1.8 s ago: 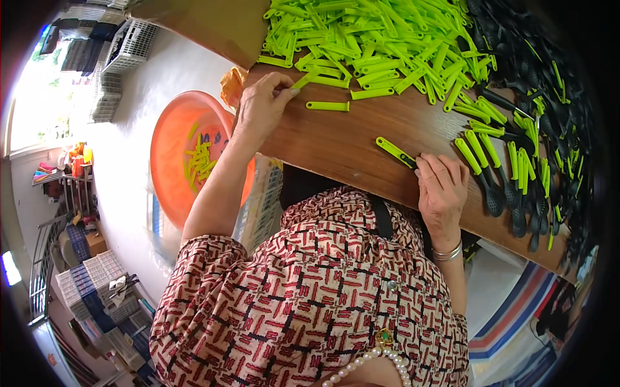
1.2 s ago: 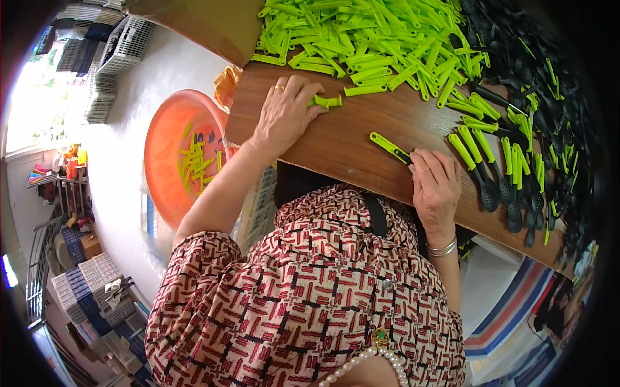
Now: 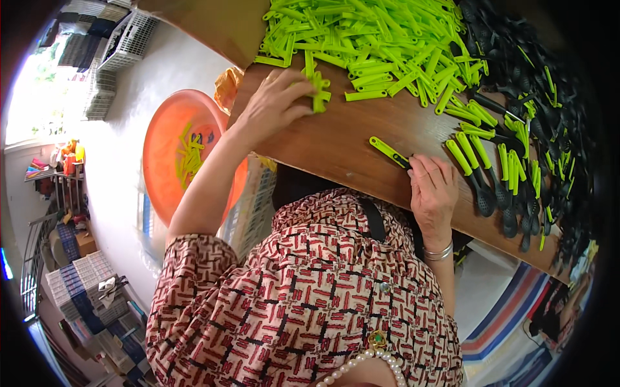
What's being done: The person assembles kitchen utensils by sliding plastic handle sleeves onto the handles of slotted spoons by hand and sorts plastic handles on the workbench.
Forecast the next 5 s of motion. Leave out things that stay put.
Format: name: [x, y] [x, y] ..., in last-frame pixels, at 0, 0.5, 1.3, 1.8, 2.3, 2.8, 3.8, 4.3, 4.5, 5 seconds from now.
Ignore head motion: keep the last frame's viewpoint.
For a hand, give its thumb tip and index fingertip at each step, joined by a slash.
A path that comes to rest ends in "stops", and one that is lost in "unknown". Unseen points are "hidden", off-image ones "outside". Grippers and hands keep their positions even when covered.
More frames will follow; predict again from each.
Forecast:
black slotted spoon with green handle: [407, 164] [410, 163] [412, 164] [413, 163] [410, 162] [428, 156] stops
bunch of green handle sleeves: [317, 89] [302, 99] [263, 92] hidden hidden hidden hidden hidden hidden hidden
left hand: [310, 105]/[315, 81] [319, 113]/[291, 64] [271, 107]/[262, 96] [293, 70]/[282, 49] [316, 98]/[322, 86] [317, 92]/[317, 67] [287, 97]/[290, 89] [283, 94]/[286, 87] stops
right hand: [412, 172]/[415, 159] [417, 171]/[417, 158] [419, 171]/[418, 157] [420, 169]/[420, 156] [416, 169]/[417, 157] [429, 162]/[438, 150] [399, 75]/[356, 57] [357, 38]/[343, 69] [167, 103]/[277, 87] [107, 260]/[185, 196]

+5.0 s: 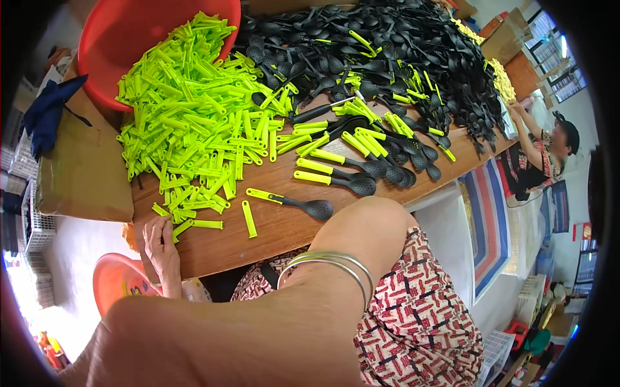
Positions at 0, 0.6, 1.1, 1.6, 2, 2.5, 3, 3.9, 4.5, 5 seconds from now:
lime green handle sleeve: hidden hidden hidden hidden hidden [306, 151] [269, 187] [254, 210] [267, 199] [265, 194]
left hand: [166, 225]/[167, 220] [159, 227]/[157, 220] [173, 214]/[168, 205] [160, 216]/[156, 205] [169, 217]/[167, 202] [182, 234]/[177, 225] [181, 195]/[169, 192] [257, 213]/[254, 202] [262, 200]/[266, 188] [265, 190]/[259, 177]
right hand: [100, 337]/[117, 320] [172, 286]/[168, 281] [223, 216]/[218, 211] [210, 205]/[201, 196] [198, 205]/[192, 203] [315, 141]/[311, 140] [264, 180]/[266, 170] [294, 203]/[292, 190] [290, 203]/[290, 196] [289, 204]/[287, 196]

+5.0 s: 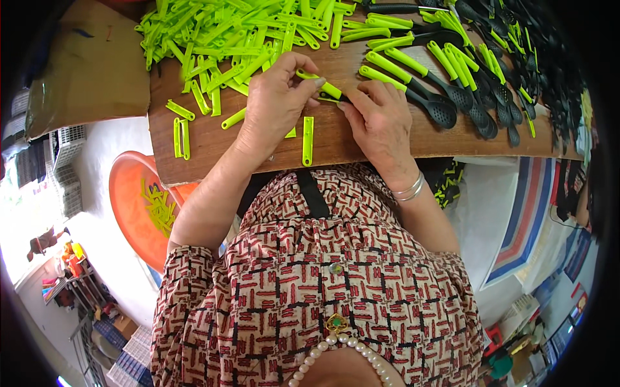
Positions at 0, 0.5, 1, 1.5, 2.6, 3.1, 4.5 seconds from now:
black slotted spoon with green handle: [343, 98] hidden hidden hidden [394, 94] stops
lime green handle sleeve: [320, 84] hidden hidden hidden [367, 75] stops
lime green handle sleeve: [308, 141] [308, 141] [308, 141] [308, 141] [312, 138] [288, 113] [281, 109]
left hand: [321, 81]/[315, 64] [312, 89]/[311, 84] [354, 93]/[351, 90] [362, 87]/[359, 83] [287, 131]/[299, 114] [282, 115]/[290, 107] [281, 116]/[281, 107]
right hand: [347, 105]/[348, 95] [346, 99]/[347, 89] [367, 90]/[368, 82] [368, 86]/[372, 83] [315, 142]/[325, 129] [291, 121]/[296, 109] [479, 15]/[485, 13]

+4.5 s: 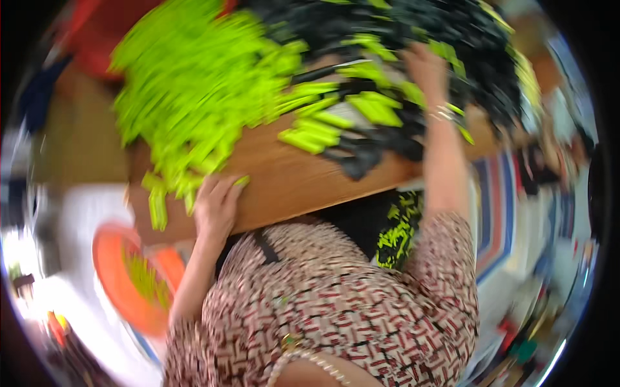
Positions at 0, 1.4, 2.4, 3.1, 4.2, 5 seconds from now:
black slotted spoon with green handle: hidden [287, 153] [276, 159] [273, 175] [283, 180] [294, 174]
lime green handle sleeve: [238, 182] hidden hidden [176, 244] [265, 186] [268, 180]
left hand: [240, 188]/[239, 180] [94, 368]/[91, 370] [81, 352]/[73, 352] [181, 246]/[174, 235] [266, 192]/[270, 183] [250, 179]/[252, 169]
right hand: [402, 54]/[407, 49] [292, 152]/[271, 137] [282, 160]/[269, 151] [285, 183]/[276, 164] [281, 186]/[284, 178] [307, 178]/[297, 172]

